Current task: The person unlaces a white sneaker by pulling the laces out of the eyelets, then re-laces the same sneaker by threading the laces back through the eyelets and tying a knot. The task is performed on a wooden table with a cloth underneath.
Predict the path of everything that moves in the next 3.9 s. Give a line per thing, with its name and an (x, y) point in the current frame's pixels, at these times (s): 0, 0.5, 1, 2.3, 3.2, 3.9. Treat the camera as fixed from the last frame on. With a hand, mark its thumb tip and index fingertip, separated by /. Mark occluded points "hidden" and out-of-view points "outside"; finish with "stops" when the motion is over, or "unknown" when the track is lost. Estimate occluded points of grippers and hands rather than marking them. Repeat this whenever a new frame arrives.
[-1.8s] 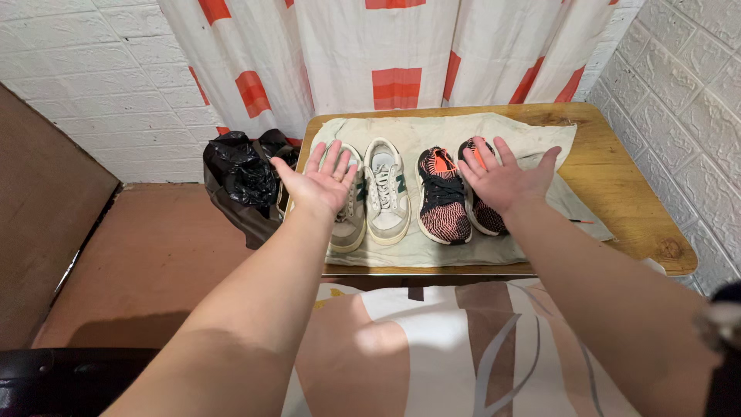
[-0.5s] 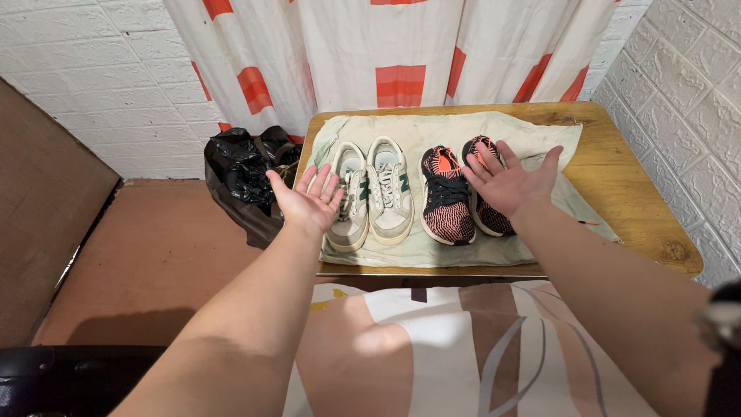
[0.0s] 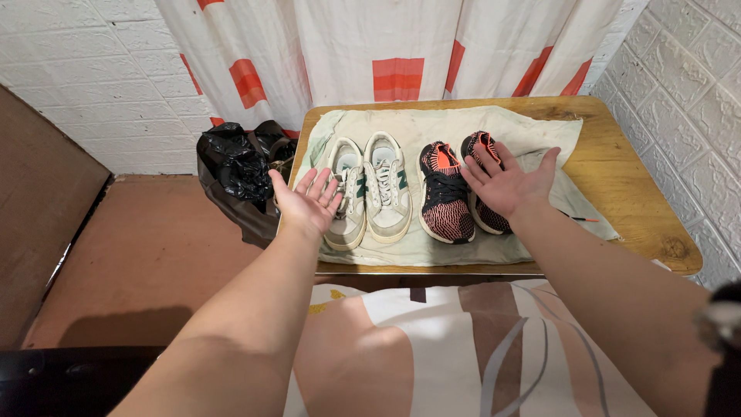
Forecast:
white sneaker with green logo: (346, 195) (346, 195) (342, 181) (394, 158) (429, 184) (406, 185)
left hand: (270, 170)/(316, 169) (311, 171)/(321, 185) (358, 232)/(312, 205) (378, 211)/(347, 192) (378, 241)/(369, 173) (432, 191)/(395, 211)
right hand: (561, 147)/(494, 143) (550, 148)/(486, 145) (528, 151)/(477, 155) (452, 163)/(441, 180) (464, 139)/(467, 154) (455, 196)/(447, 201)

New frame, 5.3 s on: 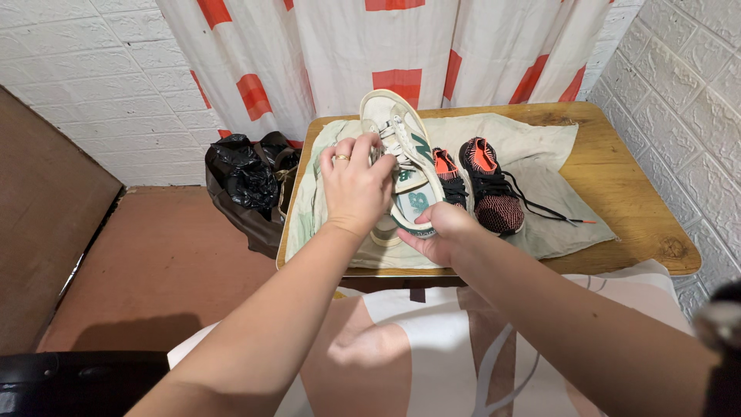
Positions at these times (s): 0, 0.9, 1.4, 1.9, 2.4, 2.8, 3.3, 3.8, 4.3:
white sneaker with green logo: (404, 160) (402, 174) (397, 176) (408, 166) (414, 168) (409, 166) (417, 152) (418, 161) (411, 161)
left hand: (388, 173)/(391, 166) (389, 185)/(383, 181) (352, 154)/(341, 152) (409, 189)/(390, 178) (333, 155)/(337, 159) (401, 181)/(397, 167) (460, 202)/(444, 203) (403, 173)/(404, 161) (396, 162)/(390, 160)
right hand: (418, 219)/(414, 204) (430, 219)/(424, 208) (428, 220)/(424, 209) (433, 219)/(430, 208) (437, 219)/(433, 210) (433, 221)/(430, 208) (431, 201)/(417, 196) (433, 217)/(425, 208) (431, 216)/(425, 210)

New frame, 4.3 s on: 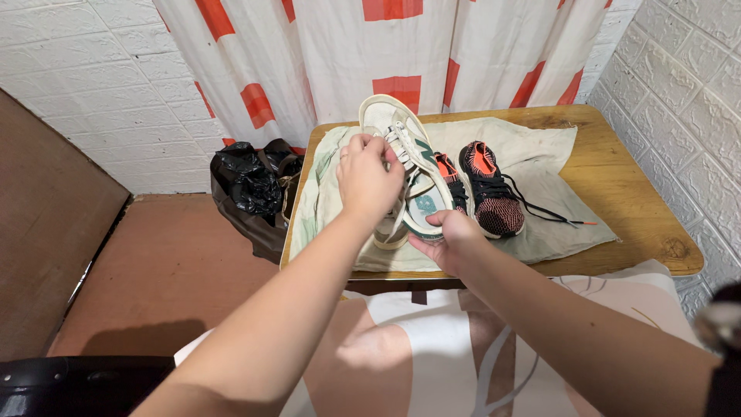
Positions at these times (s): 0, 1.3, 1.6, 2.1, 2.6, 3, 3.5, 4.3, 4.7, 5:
white sneaker with green logo: (410, 164) (413, 208) (413, 211) (413, 212) (411, 207) (415, 212) (417, 206) (413, 202) stops
left hand: (395, 165)/(388, 163) (413, 177)/(411, 184) (413, 192)/(414, 189) (413, 187)/(408, 189) (408, 188)/(402, 191) (414, 195)/(410, 195) (411, 190)/(407, 191) (403, 187)/(392, 189) (404, 186)/(397, 183) (401, 184)/(399, 178)
right hand: (430, 218)/(425, 212) (418, 174)/(411, 166) (422, 180)/(422, 174) (430, 172)/(424, 156) (437, 165)/(433, 165) (421, 182)/(422, 179) (447, 155)/(446, 162) (434, 170)/(435, 176) (426, 180)/(413, 157) (422, 189)/(419, 173)

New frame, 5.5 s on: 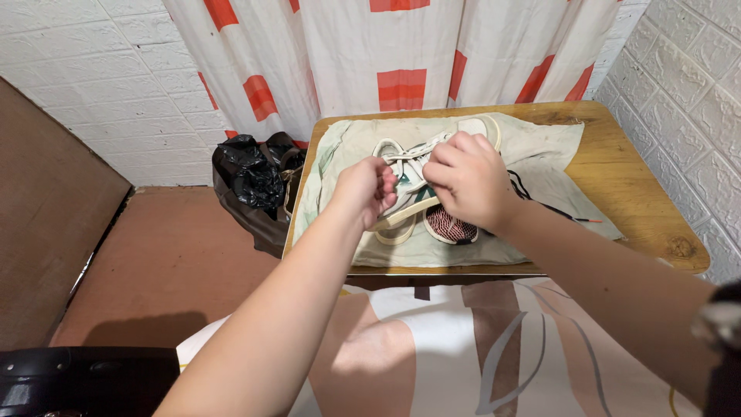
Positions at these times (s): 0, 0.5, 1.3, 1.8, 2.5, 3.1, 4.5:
white sneaker with green logo: (417, 176) (419, 181) (414, 202) (416, 202) (417, 203) stops
left hand: (382, 162)/(387, 171) (385, 160)/(378, 169) (391, 167)/(384, 174) (391, 167)/(385, 174) (394, 166)/(389, 175) (395, 170)/(392, 178) (406, 169)/(402, 162)
right hand: (436, 181)/(435, 180) (436, 206)/(429, 201) (413, 176)/(417, 174) (419, 176)/(416, 163) (429, 161)/(424, 151) (445, 139)/(457, 134) (425, 171)/(424, 165)

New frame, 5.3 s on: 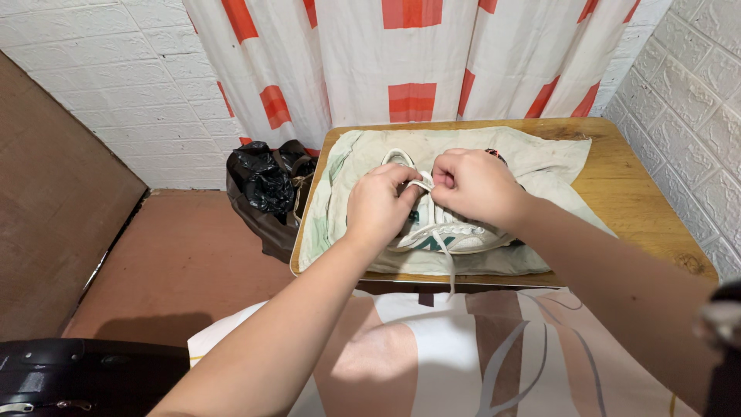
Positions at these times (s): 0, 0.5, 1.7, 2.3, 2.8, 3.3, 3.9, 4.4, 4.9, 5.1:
left hand: (419, 188)/(417, 180) (414, 185)/(411, 178) (409, 191)/(405, 182) (406, 186)/(401, 179) (414, 188)/(411, 180) (405, 183)/(404, 177) (416, 186)/(415, 181) (409, 189)/(409, 184) (417, 162)/(419, 175) (397, 150)/(416, 171)
right hand: (440, 190)/(444, 186) (440, 177)/(438, 180) (429, 186)/(432, 181) (433, 171)/(436, 165) (437, 172)/(441, 171) (430, 178)/(414, 166) (456, 128)/(454, 133) (435, 183)/(436, 168) (439, 180)/(446, 174) (439, 183)/(444, 177)

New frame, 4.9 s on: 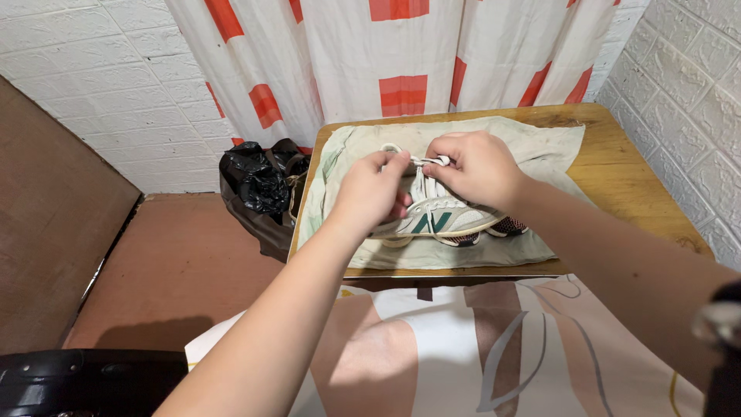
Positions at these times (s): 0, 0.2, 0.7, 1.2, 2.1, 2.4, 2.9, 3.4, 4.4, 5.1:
white sneaker with green logo: (427, 208) (428, 211) (424, 207) (409, 207) (417, 189) (415, 202) (405, 198) (397, 186) (417, 197) (417, 202)
left hand: (404, 155)/(408, 168) (385, 143)/(405, 164) (394, 162)/(400, 163) (381, 164)/(386, 167) (402, 164)/(400, 151) (393, 157)/(392, 151) (382, 154)/(383, 149) (369, 147)/(370, 142) (408, 165)/(399, 173) (411, 165)/(412, 172)
right hand: (427, 172)/(434, 166) (427, 175)/(433, 169) (426, 166)/(423, 171) (480, 108)/(474, 117) (420, 178)/(423, 180) (418, 181)/(418, 185) (417, 185)/(405, 190) (411, 216)/(420, 230) (428, 155)/(438, 155) (428, 158)/(436, 160)

